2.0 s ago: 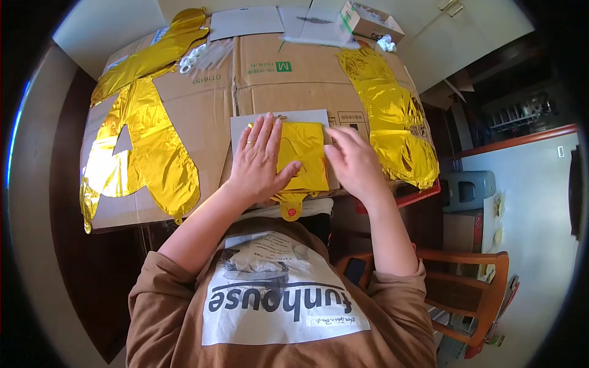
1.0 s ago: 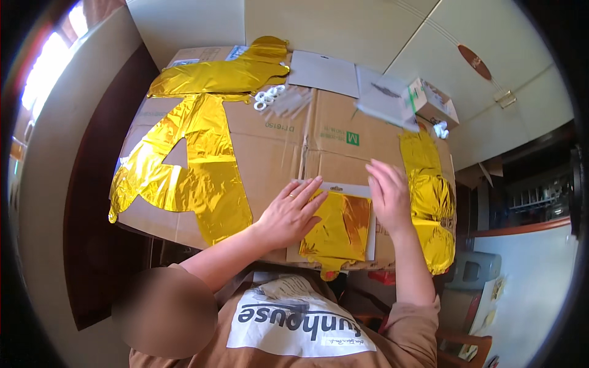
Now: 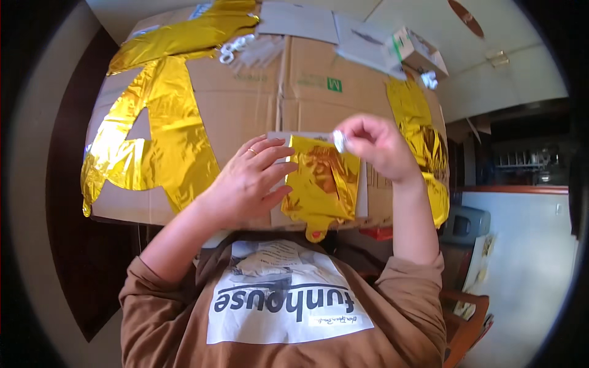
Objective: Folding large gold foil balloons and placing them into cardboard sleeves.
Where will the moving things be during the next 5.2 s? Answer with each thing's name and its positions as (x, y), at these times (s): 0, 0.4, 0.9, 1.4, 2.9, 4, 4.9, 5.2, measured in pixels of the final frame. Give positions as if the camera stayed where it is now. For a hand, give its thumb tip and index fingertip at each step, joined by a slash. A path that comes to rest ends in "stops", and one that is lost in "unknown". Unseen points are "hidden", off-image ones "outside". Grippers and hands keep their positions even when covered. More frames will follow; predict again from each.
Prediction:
folded gold foil balloon: (320, 180) (323, 179) (323, 179) (326, 176) (343, 159) (344, 144) (330, 160) (327, 159)
small white ribbon roll: (339, 141) (348, 194) (349, 196) (351, 218) hidden hidden hidden hidden
left hand: (284, 189)/(294, 166) (286, 206)/(301, 193) (285, 198)/(301, 188) (305, 159)/(310, 151) (327, 148)/(326, 137) (330, 132)/(327, 120) (299, 198)/(315, 174) (304, 179)/(307, 121)
right hand: (345, 143)/(341, 141) (353, 198)/(356, 193) (354, 198)/(360, 197) (357, 222)/(361, 219) (343, 165)/(356, 164) (317, 177)/(322, 158) (368, 175)/(369, 158) (348, 141)/(351, 122)

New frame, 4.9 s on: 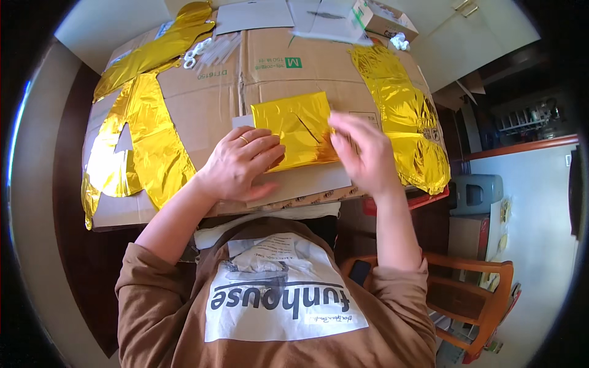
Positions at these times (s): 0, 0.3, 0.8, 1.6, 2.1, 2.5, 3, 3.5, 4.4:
folded gold foil balloon: (294, 132) (297, 134) (301, 144) (304, 153) (304, 155) (303, 152) (304, 152) (306, 151) (296, 155)
left hand: (272, 177)/(281, 149) (271, 156)/(264, 100) (301, 182)/(289, 115) (315, 182)/(296, 116) (317, 182)/(299, 121) (318, 180)/(297, 119) (315, 166)/(304, 114) (315, 166)/(313, 116) (317, 170)/(317, 116)
right hand: (335, 137)/(332, 120) (316, 112)/(315, 94) (325, 110)/(322, 109) (319, 115)/(319, 113) (321, 119)/(323, 117) (349, 155)/(353, 140) (336, 177)/(343, 166) (339, 175)/(343, 160) (303, 147)/(319, 109)

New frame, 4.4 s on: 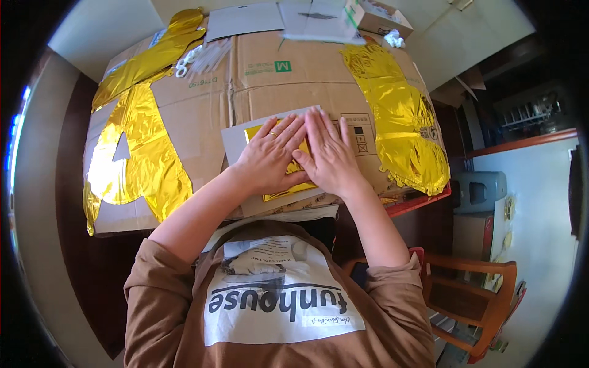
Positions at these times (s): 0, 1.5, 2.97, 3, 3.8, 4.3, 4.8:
clear plastic bag with warning text: hidden hidden hidden hidden (300, 40) (297, 68) (294, 78)
left hand: (309, 174)/(307, 119) (285, 176)/(261, 126) (279, 177)/(260, 125) (278, 177)/(259, 124) (281, 46)/(285, 16) (264, 76)/(265, 69) (263, 87)/(261, 83)
right hand: (293, 151)/(310, 112) (291, 159)/(305, 118) (312, 126)/(325, 101) (318, 112)/(330, 92) (314, 18)/(320, 20) (313, 109)/(330, 88) (337, 186)/(369, 159)

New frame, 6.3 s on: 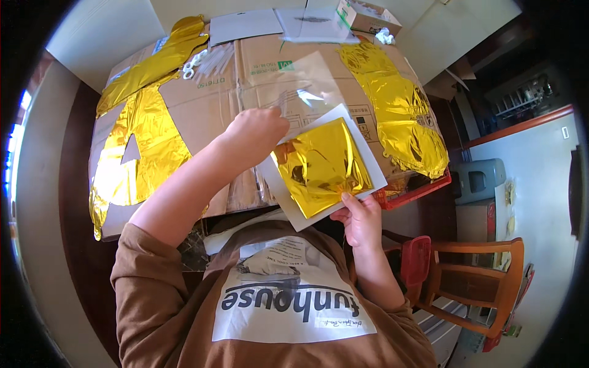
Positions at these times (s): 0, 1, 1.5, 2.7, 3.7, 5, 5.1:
folded gold foil balloon: (322, 167) (291, 170) (284, 218) (295, 179) (302, 154) (292, 155) (291, 154)
white cardboard backing card: (321, 167) (289, 175) (282, 223) (290, 186) (295, 158) (293, 153) (292, 152)
clear plastic bag with warning text: (296, 99) (280, 164) (281, 216) (291, 189) (296, 161) (293, 155) (293, 155)
left hand: (269, 137)/(272, 134) (251, 161)/(259, 149) (239, 238)/(257, 218) (262, 233)/(253, 201) (270, 204)/(269, 184) (273, 198)/(272, 193) (279, 203)/(273, 193)
right hand: (345, 192)/(342, 184) (314, 204)/(307, 197) (331, 247)/(338, 203) (333, 224)/(328, 215) (332, 193)/(337, 192) (302, 218)/(301, 202) (319, 203)/(319, 188)

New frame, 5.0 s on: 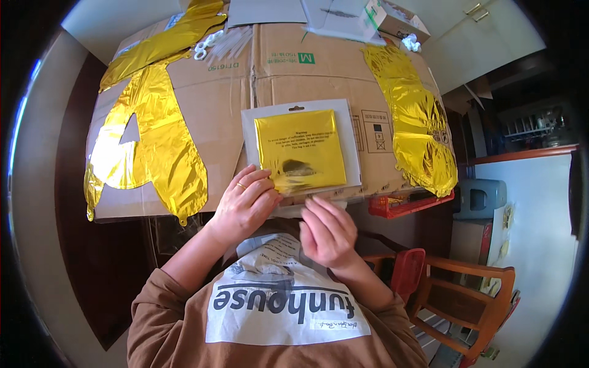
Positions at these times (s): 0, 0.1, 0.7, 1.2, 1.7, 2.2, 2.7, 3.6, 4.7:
folded gold foil balloon: (299, 152) (299, 151) (295, 150) (295, 150) (295, 150) (295, 150) (293, 143) (292, 138) (297, 150)
clear plastic straw: hidden hidden hidden hidden (353, 205) (342, 166) (344, 158) hidden hidden
left hand: (275, 199)/(275, 194) (281, 205)/(277, 194) (309, 202)/(316, 166) (308, 200)/(311, 166) (295, 194)/(297, 183) (297, 194)/(299, 185) (295, 194)/(298, 184) (332, 190)/(350, 180) (212, 238)/(211, 235)
right hand: (304, 224)/(305, 208) (323, 211)/(326, 196) (313, 108)/(319, 106) (245, 48)/(261, 43) (359, 218)/(362, 211) (346, 190)/(354, 171) (357, 185)/(357, 173) (364, 205)/(370, 202) (351, 215)/(356, 197)

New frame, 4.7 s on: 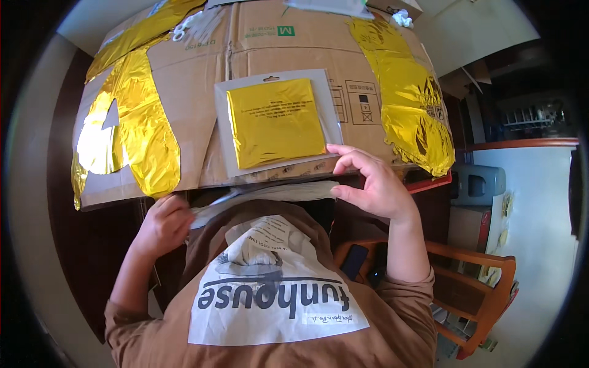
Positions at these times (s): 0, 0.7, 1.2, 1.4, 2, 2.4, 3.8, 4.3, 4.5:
folded gold foil balloon: (276, 122) (276, 122) (276, 122) (276, 122) (276, 122) (276, 122) (279, 122) (300, 165) (348, 222)
white cardboard backing card: (278, 122) (278, 122) (278, 122) (278, 122) (278, 122) (278, 122) (281, 124) (301, 162) (351, 217)
clear plastic bag with warning text: (278, 125) (278, 125) (278, 125) (278, 125) (278, 125) (278, 125) (281, 124) (301, 162) (350, 219)
left hand: (191, 220)/(190, 217) (143, 192)/(135, 191) (151, 209)/(146, 208) (149, 212)/(141, 209) (147, 221)/(141, 217) (208, 240)/(187, 238) (291, 200)/(297, 140) (258, 199)/(280, 175) (292, 246)/(324, 244)
right hand: (336, 192)/(341, 172) (343, 187)/(345, 169) (367, 184)/(369, 172) (366, 181)/(370, 170) (374, 177)/(376, 168) (349, 185)/(351, 143) (300, 142)/(317, 100) (360, 162)/(393, 130) (371, 203)/(370, 167)

